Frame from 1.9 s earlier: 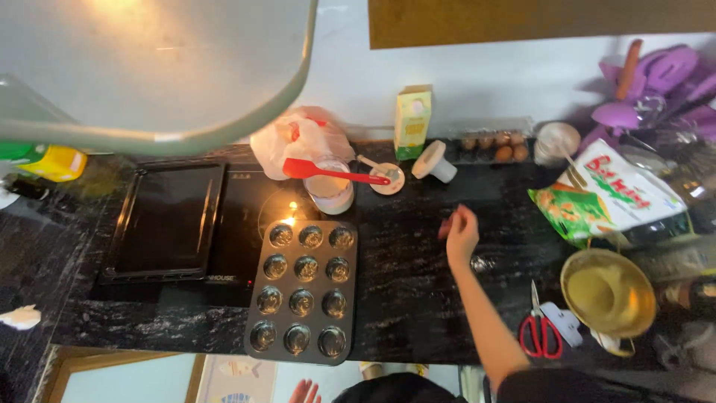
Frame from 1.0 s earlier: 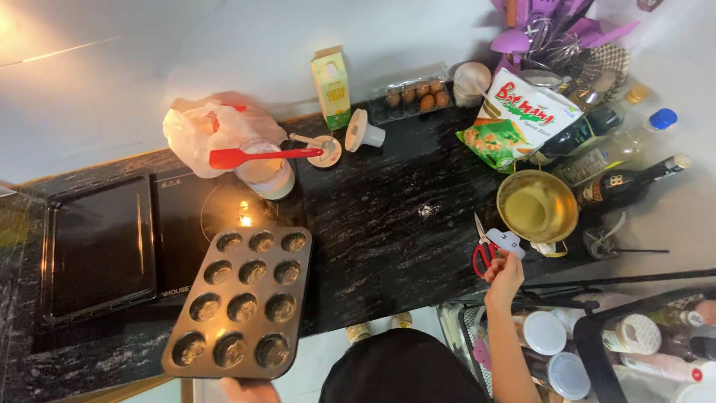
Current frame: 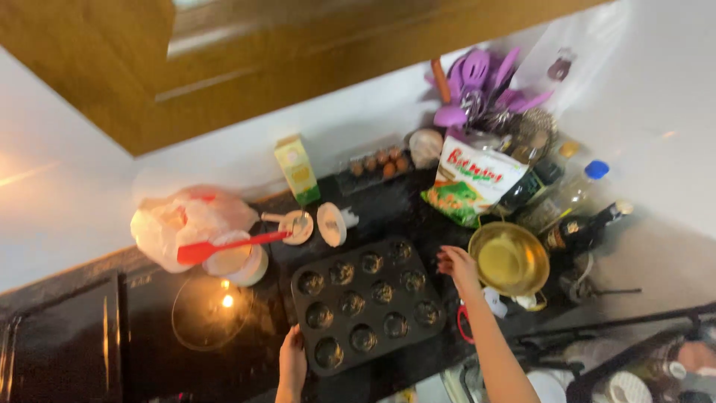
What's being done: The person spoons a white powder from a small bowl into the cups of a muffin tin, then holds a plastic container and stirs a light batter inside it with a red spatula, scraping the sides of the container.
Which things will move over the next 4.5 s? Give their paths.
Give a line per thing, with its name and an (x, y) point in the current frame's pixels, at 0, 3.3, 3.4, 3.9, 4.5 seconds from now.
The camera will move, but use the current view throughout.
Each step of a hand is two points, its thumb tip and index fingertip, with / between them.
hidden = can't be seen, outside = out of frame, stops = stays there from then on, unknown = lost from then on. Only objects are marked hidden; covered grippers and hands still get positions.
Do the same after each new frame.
dark greased muffin tin: (367, 305) (376, 291) stops
small white bowl: (425, 144) (369, 165) (357, 198) (340, 333) (364, 391)
long white plastic spoon: hidden (401, 158) (388, 188) (374, 317) (393, 368)
left hand: (292, 327)/(305, 321) (323, 331)/(328, 325) (321, 308)/(328, 299) (307, 334)/(324, 313) (336, 379)/(356, 373)
right hand: (449, 249)/(442, 247) (380, 171)/(384, 189) (371, 205)/(377, 222) (371, 323)/(372, 319) (410, 398)/(401, 368)

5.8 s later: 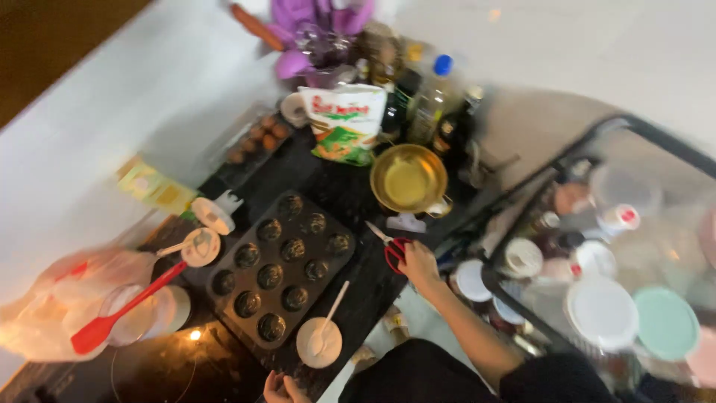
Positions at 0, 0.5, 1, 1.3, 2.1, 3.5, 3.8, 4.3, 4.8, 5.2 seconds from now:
red-handled scissors: (392, 247) (520, 339) outside outside outside stops
right hand: (399, 260)/(407, 249) (523, 368)/(542, 352) outside outside outside outside outside outside outside outside

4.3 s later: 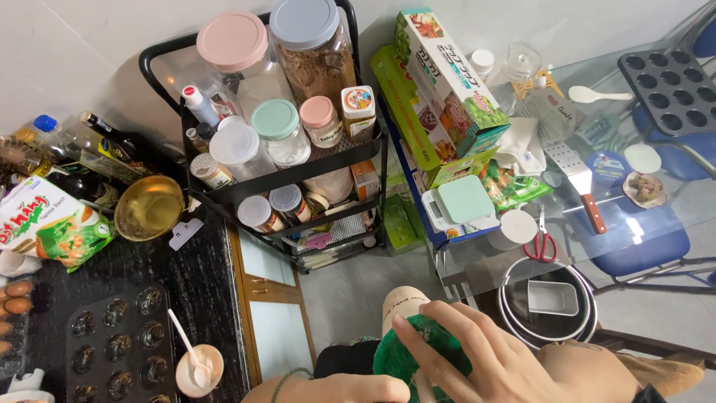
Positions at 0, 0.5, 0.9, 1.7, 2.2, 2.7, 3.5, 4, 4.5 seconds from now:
small white bowl: (199, 371) (199, 371) (199, 371) (199, 371) (199, 371) (199, 371) (199, 371) (190, 390) (189, 333)
long white plastic spoon: (187, 344) (187, 344) (187, 344) (187, 344) (187, 344) (187, 344) (187, 344) (175, 364) (171, 313)
drink cup with green lid: (420, 356) (400, 322) (430, 268) (479, 271) stops
clear plastic flour jar: (329, 187) (329, 187) (329, 187) (329, 187) (329, 187) (329, 187) (329, 187) (329, 187) (321, 208)
right hand: (429, 363)/(401, 323) (408, 340)/(386, 289) (415, 301)/(421, 273) (449, 331)/(482, 308) (397, 316)/(401, 286) (376, 317)/(371, 289) (322, 179)/(327, 176) (295, 204)/(301, 199) (308, 208)/(310, 200)

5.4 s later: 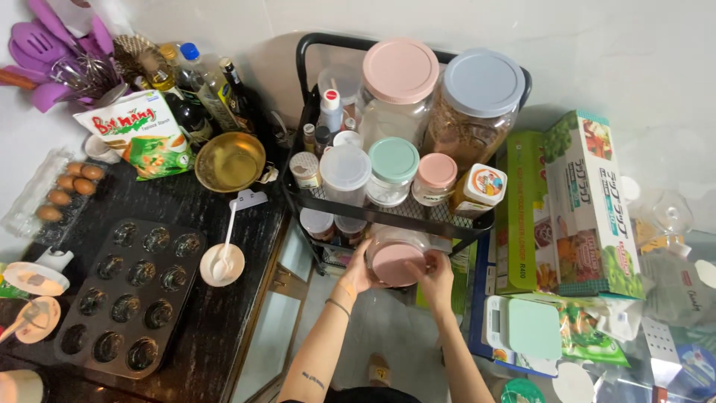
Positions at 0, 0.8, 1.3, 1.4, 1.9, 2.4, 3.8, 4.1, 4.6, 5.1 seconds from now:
long white plastic spoon: (227, 238) (227, 238) (227, 238) (227, 238) (227, 238) (227, 238) (227, 238) (223, 244) (185, 224) (135, 330)
clear plastic flour jar: (397, 251) (378, 299) outside outside (153, 365) (164, 341) (149, 343) stops
pink jar lid: (398, 264) (356, 336) outside outside (128, 373) (123, 347) outside stops
left hand: (372, 237)/(389, 250) (318, 323)/(337, 315) outside outside outside/(71, 374) (112, 342)/(72, 365) outside outside outside outside
right hand: (408, 266)/(431, 250) (375, 353)/(390, 327) outside/(270, 390) outside/(234, 386) (188, 383)/(144, 317) (162, 373)/(158, 294) (158, 244)/(169, 240) (214, 218)/(217, 226) (177, 200)/(177, 209) (102, 333)/(108, 327)

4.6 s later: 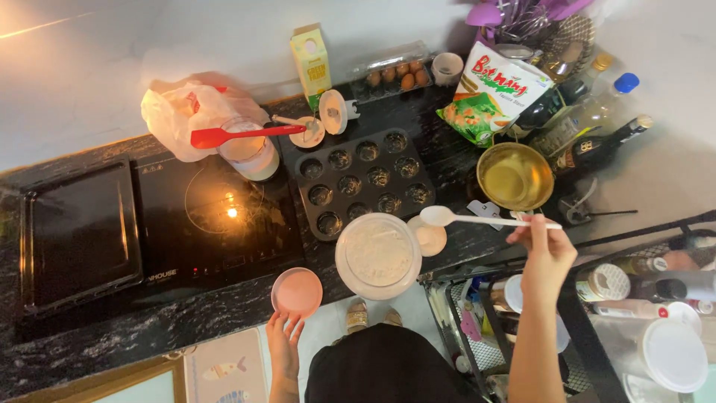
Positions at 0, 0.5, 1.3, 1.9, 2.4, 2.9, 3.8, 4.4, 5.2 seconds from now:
long white plastic spoon: (489, 221) (386, 244) (416, 241) (479, 237) (461, 239) (421, 251) (418, 248) (491, 237) (459, 247)
pink jar lid: (296, 292) (296, 292) (296, 292) (296, 292) (296, 292) (296, 292) (297, 299) (314, 274) (374, 232)
left hand: (282, 317)/(279, 311) (280, 321)/(277, 315) (275, 325)/(270, 320) (279, 319)/(274, 314) (282, 317)/(277, 312) (282, 319)/(277, 314) (286, 320)/(291, 320) (313, 298)/(307, 283) (394, 278)/(378, 225)
right hand: (532, 219)/(520, 221) (394, 242)/(396, 240) (447, 226)/(441, 228) (509, 236)/(504, 237) (484, 253)/(484, 248) (443, 252)/(443, 249) (449, 235)/(442, 234) (529, 235)/(519, 240) (490, 251)/(480, 250)

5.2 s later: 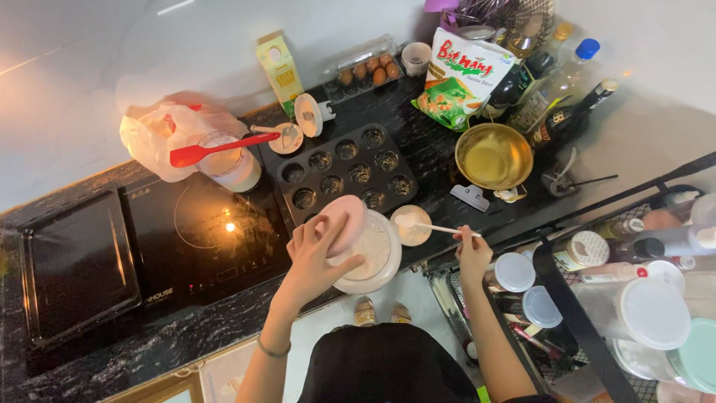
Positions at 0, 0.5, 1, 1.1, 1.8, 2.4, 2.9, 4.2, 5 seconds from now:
clear plastic flour jar: (364, 253) (364, 253) (354, 255) (352, 256) (358, 262) (342, 260) (341, 263) (416, 324) (580, 369)
pink jar lid: (340, 225) (360, 244) (354, 253) (352, 253) (352, 259) (337, 255) (331, 259) (420, 347) (581, 379)
left hand: (362, 266)/(341, 218) (385, 279)/(381, 229) (394, 248)/(359, 206) (387, 245)/(345, 208) (364, 290)/(375, 240) (369, 247)/(314, 218) (348, 299)/(361, 245) (432, 364)/(463, 364) (587, 395)/outside
right hand: (467, 228)/(459, 229) (414, 280)/(423, 243) (361, 301)/(399, 238) (357, 303)/(396, 240) (353, 304)/(389, 245) (334, 301)/(379, 247) (335, 304)/(375, 250) (458, 343)/(426, 322) (585, 384)/(575, 363)

